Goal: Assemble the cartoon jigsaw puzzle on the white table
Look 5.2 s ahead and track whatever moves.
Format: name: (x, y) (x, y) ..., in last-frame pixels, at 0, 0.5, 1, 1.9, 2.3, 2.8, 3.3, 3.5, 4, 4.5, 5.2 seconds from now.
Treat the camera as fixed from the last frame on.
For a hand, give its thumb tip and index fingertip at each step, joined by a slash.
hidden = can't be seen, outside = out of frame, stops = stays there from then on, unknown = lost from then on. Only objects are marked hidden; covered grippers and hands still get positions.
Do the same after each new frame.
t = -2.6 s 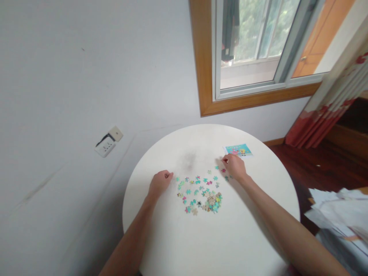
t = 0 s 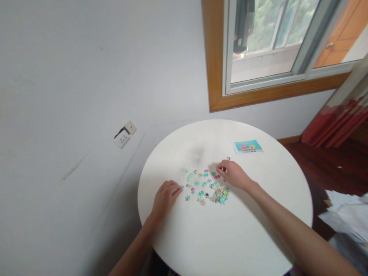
pile of colorful jigsaw pieces: (209, 190) (209, 190) (209, 190) (209, 190) (211, 190) (215, 190) (216, 191) (220, 192) (221, 192) (213, 190) (214, 192)
left hand: (182, 190)/(181, 192) (183, 171)/(184, 169) (182, 169)/(182, 167) (204, 208)/(201, 211) (213, 204)/(213, 199) (212, 205)/(211, 208) (213, 204)/(211, 206) (218, 197)/(221, 197) (221, 196)/(220, 200) (202, 164)/(203, 167) (218, 190)/(219, 187)
right hand: (218, 169)/(218, 173) (220, 168)/(220, 172) (219, 169)/(220, 173) (217, 180)/(216, 182) (219, 193)/(220, 197) (241, 185)/(238, 189) (236, 188)/(229, 189) (231, 188)/(227, 192) (245, 180)/(240, 182) (223, 188)/(226, 189) (225, 190)/(223, 191)

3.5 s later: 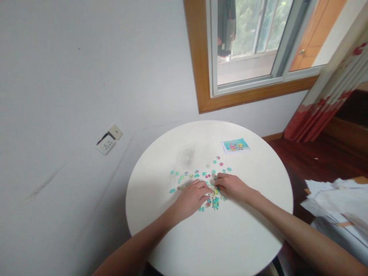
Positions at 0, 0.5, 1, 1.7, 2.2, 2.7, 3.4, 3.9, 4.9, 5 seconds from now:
left hand: (209, 197)/(212, 196) (212, 195)/(211, 199) (192, 166)/(193, 168) (209, 189)/(209, 187) (187, 166)/(188, 168) (198, 178)/(200, 176) (194, 171)/(196, 173) (177, 164)/(179, 165) (197, 170)/(199, 171) (199, 172)/(201, 174)
right hand: (221, 187)/(217, 191) (233, 177)/(229, 180) (214, 187)/(216, 188) (215, 189)/(213, 190) (231, 170)/(228, 172) (227, 182)/(224, 184) (221, 182)/(220, 187) (242, 178)/(240, 180) (212, 207)/(208, 209) (212, 207)/(209, 210)

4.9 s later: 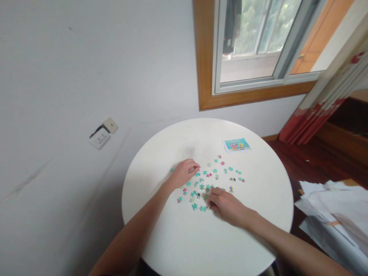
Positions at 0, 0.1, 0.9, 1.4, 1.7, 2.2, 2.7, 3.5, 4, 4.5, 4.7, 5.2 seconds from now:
left hand: (199, 168)/(201, 170) (201, 171)/(203, 173) (198, 168)/(200, 169) (192, 162)/(194, 164) (185, 157)/(185, 158) (175, 179)/(175, 168) (175, 178)/(175, 168) (187, 188)/(187, 174) (187, 169)/(186, 160) (208, 183)/(209, 169) (206, 183)/(209, 170) (203, 166)/(207, 162)
right hand: (214, 206)/(210, 209) (214, 206)/(211, 209) (220, 182)/(221, 186) (243, 192)/(242, 196) (241, 190)/(236, 188) (220, 212)/(216, 205) (218, 212)/(215, 210) (236, 176)/(234, 168) (217, 172)/(216, 162) (210, 177)/(205, 167) (218, 175)/(211, 168) (219, 178)/(218, 176)

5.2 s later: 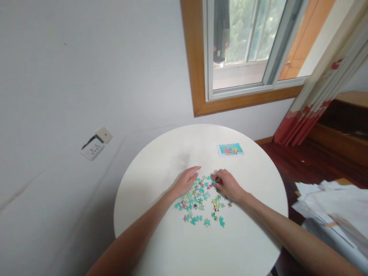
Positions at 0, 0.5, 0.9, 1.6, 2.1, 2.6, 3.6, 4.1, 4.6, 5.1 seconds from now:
left hand: (198, 173)/(201, 168) (196, 173)/(201, 171) (193, 181)/(199, 174) (193, 196)/(196, 181) (199, 192)/(200, 177) (203, 192)/(206, 178) (197, 172)/(198, 163) (202, 185)/(202, 168) (198, 187)/(200, 168) (195, 175)/(197, 165)
right hand: (214, 185)/(213, 182) (222, 171)/(222, 173) (212, 181)/(207, 173) (208, 187)/(204, 177) (207, 187)/(202, 177) (212, 183)/(207, 174) (207, 164)/(203, 161) (202, 179)/(201, 165) (203, 177)/(200, 165) (207, 170)/(204, 163)

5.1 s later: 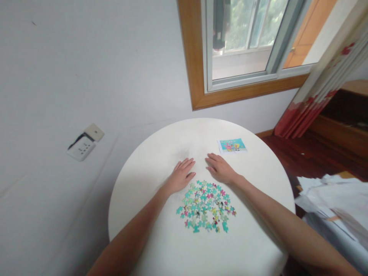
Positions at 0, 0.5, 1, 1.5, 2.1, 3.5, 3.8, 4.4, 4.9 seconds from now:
pale green jigsaw piece: hidden hidden hidden hidden (201, 200) (201, 200) (202, 200) (201, 188) (187, 168)
right hand: (208, 167)/(205, 160) (208, 169)/(205, 160) (208, 169)/(205, 160) (208, 169)/(205, 160) (208, 169)/(205, 160) (208, 169)/(205, 160) (208, 169)/(205, 160) (208, 168)/(205, 160) (212, 200)/(214, 203)

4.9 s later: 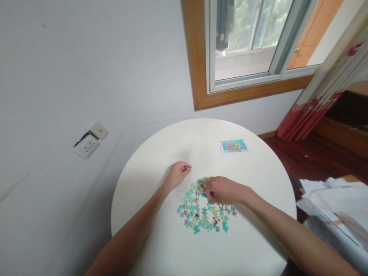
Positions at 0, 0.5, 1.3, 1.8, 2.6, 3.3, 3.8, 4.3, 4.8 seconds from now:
pale green jigsaw piece: (189, 168) (190, 169) (202, 176) (202, 174) (202, 172) (202, 173) (201, 170) (193, 166) (195, 168)
teal and white jigsaw piece: (206, 195) (205, 195) (205, 172) (204, 171) (204, 170) (204, 172) (204, 169) (202, 164) (199, 163)
left hand: (190, 169)/(191, 169) (192, 171)/(193, 168) (206, 178)/(206, 174) (205, 176)/(204, 172) (203, 174)/(203, 172) (204, 175)/(202, 172) (203, 172)/(201, 169) (194, 163)/(195, 163) (193, 170)/(196, 168)
right hand: (213, 200)/(214, 203) (214, 203)/(213, 203) (203, 172)/(206, 173) (204, 170)/(204, 173) (203, 174)/(203, 173) (203, 174)/(207, 179) (203, 172)/(204, 171) (203, 167)/(202, 165) (202, 165)/(198, 163)

